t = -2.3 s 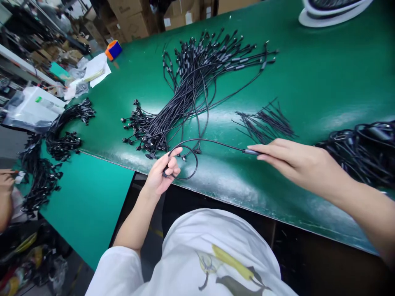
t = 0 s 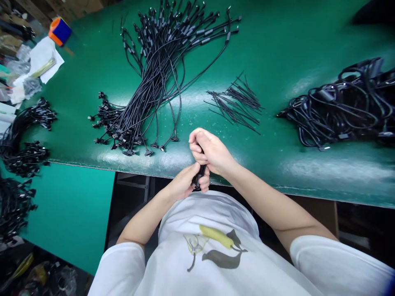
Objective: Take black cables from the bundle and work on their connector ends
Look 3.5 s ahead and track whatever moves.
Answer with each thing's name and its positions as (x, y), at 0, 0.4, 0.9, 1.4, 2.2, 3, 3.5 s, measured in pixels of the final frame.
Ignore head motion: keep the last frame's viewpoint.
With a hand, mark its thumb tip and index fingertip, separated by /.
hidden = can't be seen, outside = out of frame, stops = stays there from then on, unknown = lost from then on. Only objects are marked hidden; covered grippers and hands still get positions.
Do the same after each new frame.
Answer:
black cable with connectors: (200, 169) (205, 169) (180, 145) (180, 141) (194, 165) (208, 170) (203, 155)
left hand: (202, 162)/(207, 174) (210, 171)/(212, 177) (182, 145)/(186, 149) (181, 144)/(189, 149) (197, 157)/(199, 164) (211, 169)/(208, 181) (198, 160)/(199, 164)
right hand: (197, 130)/(193, 141) (199, 128)/(196, 144) (185, 170)/(190, 152) (188, 163)/(188, 164) (199, 157)/(198, 154) (213, 167)/(211, 167) (244, 138)/(246, 132)

